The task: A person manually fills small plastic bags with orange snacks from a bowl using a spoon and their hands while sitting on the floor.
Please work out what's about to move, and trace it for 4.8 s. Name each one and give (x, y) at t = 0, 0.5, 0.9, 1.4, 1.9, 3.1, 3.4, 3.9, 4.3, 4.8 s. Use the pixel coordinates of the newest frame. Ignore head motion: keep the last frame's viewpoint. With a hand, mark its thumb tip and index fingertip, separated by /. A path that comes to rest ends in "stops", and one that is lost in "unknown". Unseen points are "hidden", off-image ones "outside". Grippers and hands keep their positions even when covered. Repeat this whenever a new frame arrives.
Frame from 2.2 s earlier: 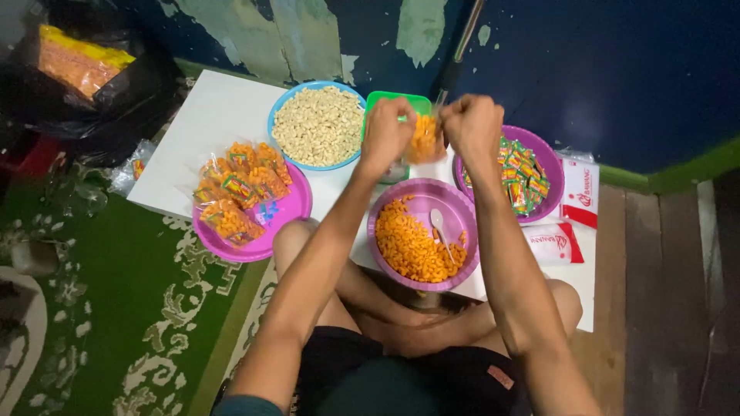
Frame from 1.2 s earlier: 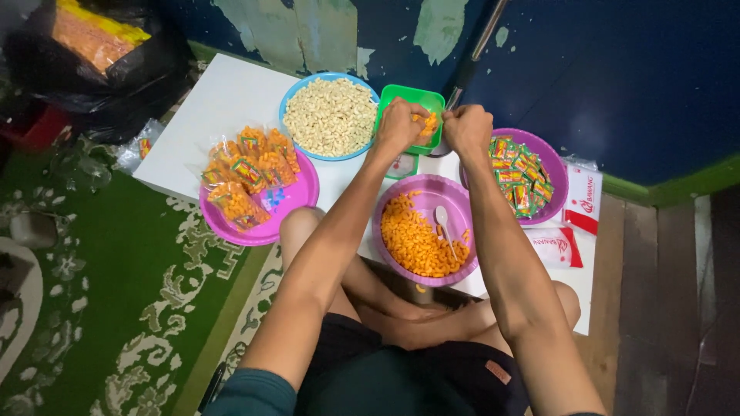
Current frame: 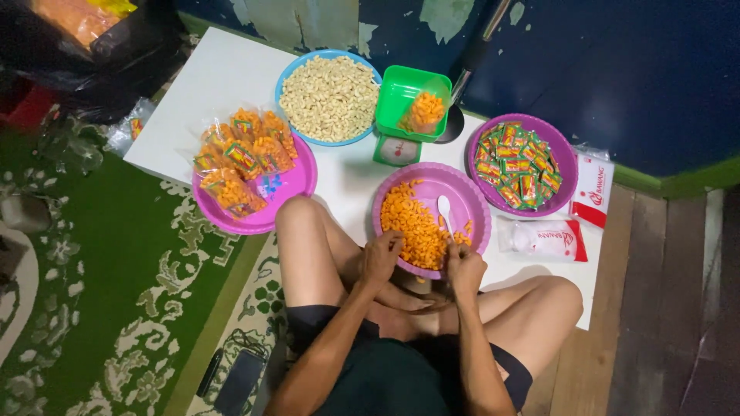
clear plastic bag of orange snacks: (424, 111) (424, 111) (425, 118) (462, 136) (469, 242) (444, 227) (449, 230) (457, 228) (459, 235) (471, 239)
left hand: (402, 240)/(402, 237) (407, 124)/(408, 104) (416, 132)/(417, 111) (452, 146)/(451, 123) (478, 226)/(474, 212) (442, 203)/(440, 206) (437, 207)/(442, 199) (446, 209)/(452, 207) (446, 221)/(462, 217) (481, 238)/(478, 222)
right hand: (446, 241)/(446, 261) (453, 151)/(460, 118) (452, 130)/(439, 109) (489, 145)/(485, 133) (486, 224)/(487, 217) (464, 220)/(462, 216) (471, 214)/(470, 212) (477, 226)/(475, 219) (486, 228)/(490, 218) (485, 222)/(490, 217)

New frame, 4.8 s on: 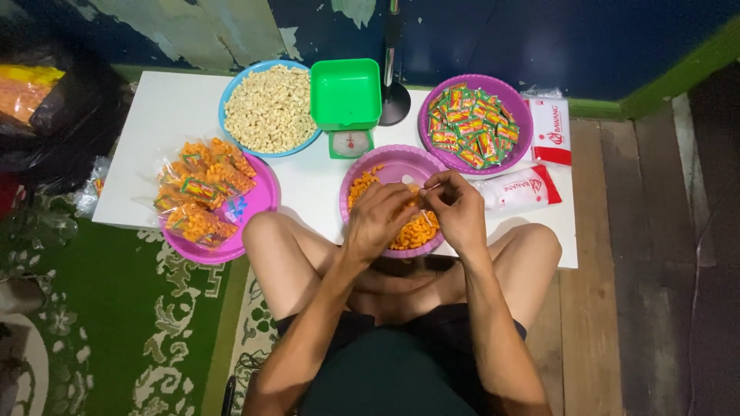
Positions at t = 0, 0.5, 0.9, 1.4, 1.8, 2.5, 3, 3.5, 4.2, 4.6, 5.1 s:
clear plastic bag of orange snacks: (414, 213) (410, 208) (396, 207) (398, 204) (395, 201) (400, 200) (401, 201) (402, 200) (404, 206) (400, 213) (397, 214)
left hand: (420, 210)/(414, 196) (384, 195)/(384, 191) (367, 194)/(366, 190) (360, 190)/(359, 186) (355, 195)/(355, 190) (363, 196)/(362, 190) (368, 202)/(366, 195) (369, 199)/(365, 194) (372, 200)/(368, 194) (373, 199)/(369, 194) (392, 192)/(395, 184)
right hand: (423, 193)/(428, 187) (447, 185)/(441, 171) (424, 204)/(421, 193) (451, 196)/(433, 194) (430, 217)/(433, 195) (417, 225)/(424, 199) (417, 221)/(428, 198) (423, 215)/(432, 192) (435, 207)/(433, 189) (441, 217)/(436, 202) (406, 188)/(406, 176)

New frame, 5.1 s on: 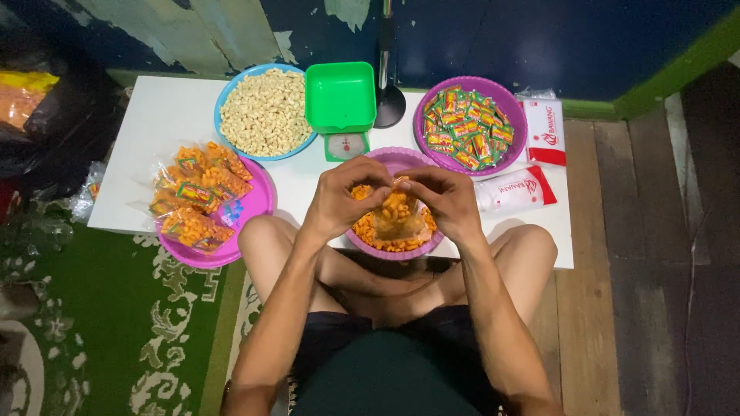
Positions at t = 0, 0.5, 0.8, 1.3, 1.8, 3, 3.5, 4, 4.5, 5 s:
clear plastic bag of orange snacks: (394, 214) (400, 199) (396, 208) (398, 208) (383, 195) (384, 203) (374, 197) (377, 209) stops
white plastic spoon: (407, 181) (407, 181) (407, 181) (407, 181) (407, 181) (407, 181) (407, 181) (407, 181) (411, 199) (395, 203)
left hand: (389, 191)/(391, 183) (399, 192)/(394, 179) (393, 182)/(386, 184) (390, 183)/(375, 167) (379, 191)/(373, 187) (372, 188)/(364, 171) (360, 184)/(369, 180) (360, 203)/(370, 192) (358, 220)/(364, 195) (364, 213)/(361, 185)
right hand: (402, 188)/(403, 176) (413, 177)/(414, 170) (424, 172)/(418, 169) (418, 173)/(409, 171) (402, 176)/(397, 156) (391, 195)/(390, 191) (399, 210)/(397, 204) (422, 191)/(423, 181) (425, 210)/(429, 208) (417, 218)/(414, 212)

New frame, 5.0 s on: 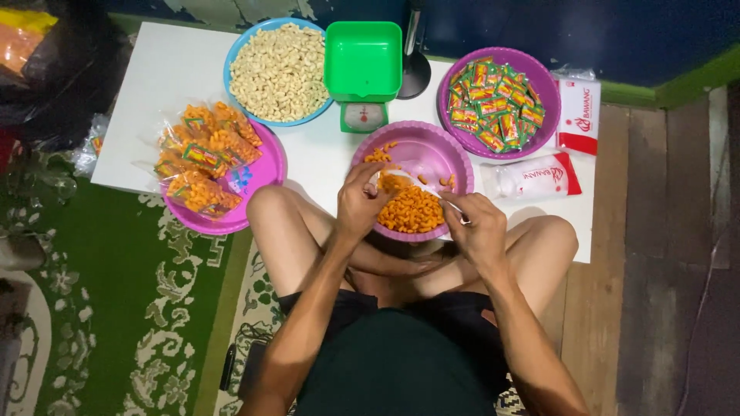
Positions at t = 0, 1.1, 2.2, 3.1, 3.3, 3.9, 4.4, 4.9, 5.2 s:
white plastic spoon: (425, 190) (433, 184) (440, 190) (442, 191) (447, 188) (439, 195) (413, 197) (416, 196) (429, 195)
left hand: (385, 193)/(384, 162) (392, 196)/(396, 166) (397, 200)/(400, 169) (396, 201)/(401, 170) (395, 203)/(399, 173) (390, 200)/(392, 170) (399, 201)/(398, 168) (392, 202)/(395, 171) (391, 204)/(394, 171)
right hand: (441, 203)/(439, 197) (441, 190)/(436, 187) (458, 189)/(448, 191) (463, 189)/(452, 189) (471, 186)/(459, 186) (452, 203)/(445, 201) (417, 207)/(412, 198) (421, 204)/(414, 196) (440, 200)/(432, 194)

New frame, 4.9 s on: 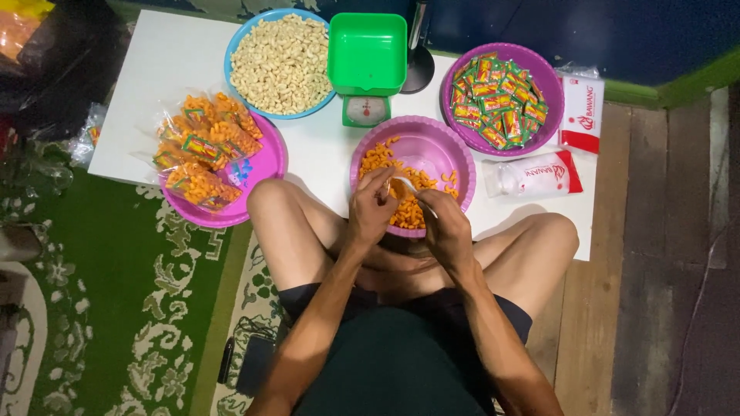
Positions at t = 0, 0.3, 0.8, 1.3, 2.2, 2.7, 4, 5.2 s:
white plastic spoon: (416, 194) (429, 192) (434, 193) (437, 197) (435, 190) (438, 195) (431, 191) (437, 192)
right hand: (421, 202)/(414, 193) (440, 197)/(431, 191) (443, 195)/(435, 190) (450, 201)/(443, 196) (457, 189)/(447, 190) (464, 192)/(453, 191) (442, 202)/(435, 194) (446, 203)/(445, 191)

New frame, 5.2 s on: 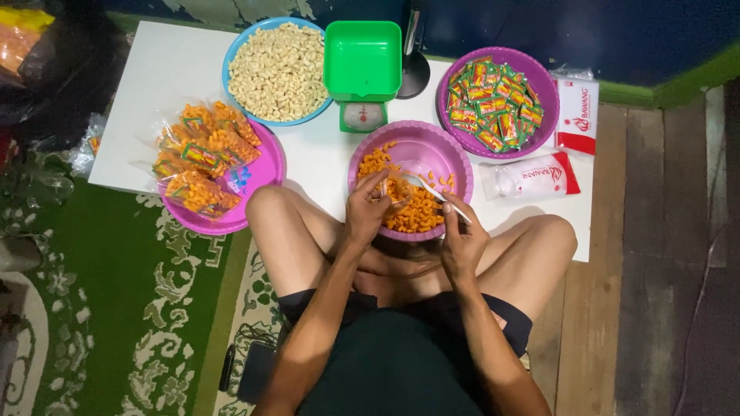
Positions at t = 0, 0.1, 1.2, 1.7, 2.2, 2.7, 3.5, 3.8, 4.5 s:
right hand: (445, 204)/(443, 193) (451, 202)/(449, 189) (443, 202)/(435, 197) (450, 202)/(444, 198) (463, 194)/(457, 192) (432, 211)/(425, 208) (441, 204)/(433, 201) (449, 203)/(441, 198) (438, 201)/(432, 195)

